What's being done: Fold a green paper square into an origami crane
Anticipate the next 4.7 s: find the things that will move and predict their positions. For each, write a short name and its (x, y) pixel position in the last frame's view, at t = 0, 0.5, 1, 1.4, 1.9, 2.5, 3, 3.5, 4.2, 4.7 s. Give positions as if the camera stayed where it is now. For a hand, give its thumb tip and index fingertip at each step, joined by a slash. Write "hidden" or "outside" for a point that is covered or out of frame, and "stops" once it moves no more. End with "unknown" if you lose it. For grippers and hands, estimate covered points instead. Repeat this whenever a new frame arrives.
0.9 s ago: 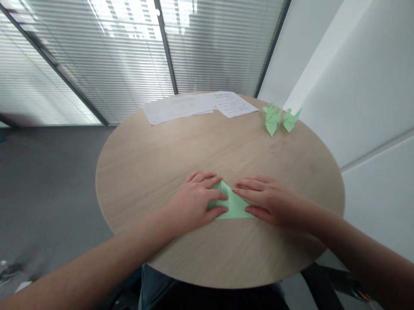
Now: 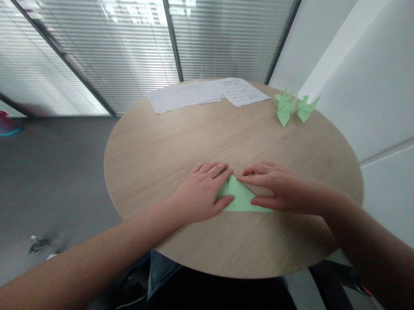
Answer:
left hand: (232, 198)/(233, 173) (232, 193)/(233, 174) (223, 192)/(227, 182) (224, 193)/(229, 183) (223, 193)/(230, 191) (223, 193)/(231, 191) (223, 194)/(230, 192) (223, 193)/(230, 192) (228, 207)/(237, 209) (226, 207)/(235, 208)
right hand: (252, 199)/(236, 186) (248, 197)/(237, 183) (249, 196)/(237, 183) (249, 197)/(237, 183) (250, 198)/(237, 184) (248, 198)/(237, 183) (246, 188)/(231, 181) (242, 186)/(230, 178) (241, 186)/(231, 178) (241, 195)/(229, 178)

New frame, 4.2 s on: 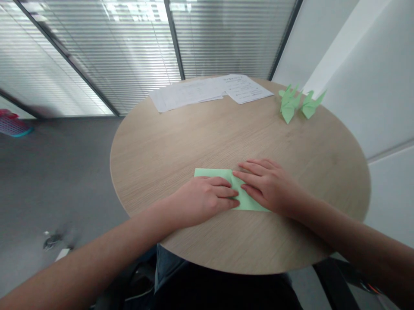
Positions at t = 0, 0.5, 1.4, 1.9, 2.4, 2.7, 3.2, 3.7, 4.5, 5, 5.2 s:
left hand: (231, 205)/(240, 207) (230, 204)/(238, 205) (224, 200)/(237, 192) (225, 200)/(236, 193) (224, 199)/(240, 190) (225, 200)/(239, 191) (226, 201)/(239, 193) (225, 199)/(239, 192) (223, 198)/(237, 191) (222, 194)/(220, 193) (222, 192)/(218, 191)
right hand: (244, 184)/(234, 176) (244, 193)/(232, 176) (245, 189)/(234, 174) (246, 188)/(234, 177) (246, 188)/(235, 177) (247, 186)/(235, 178) (246, 186)/(233, 173) (268, 200)/(253, 197) (275, 198)/(265, 194) (244, 198)/(243, 188) (246, 195)/(242, 185)

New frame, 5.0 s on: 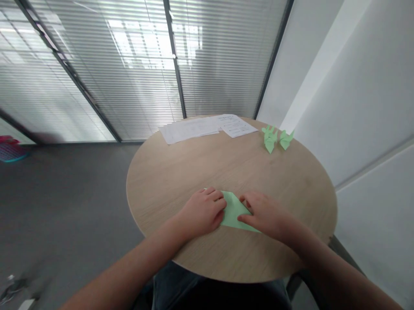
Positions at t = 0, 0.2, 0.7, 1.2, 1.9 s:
folded green paper sheet: (230, 210) (230, 210) (228, 166) (232, 176) (239, 209)
left hand: (223, 213)/(221, 213) (223, 212)/(220, 211) (232, 170)/(239, 178) (222, 171)/(217, 178) (229, 190)/(224, 199)
right hand: (242, 217)/(240, 208) (243, 214)/(240, 205) (235, 181)/(235, 183) (251, 162)/(253, 150) (234, 184)/(233, 191)

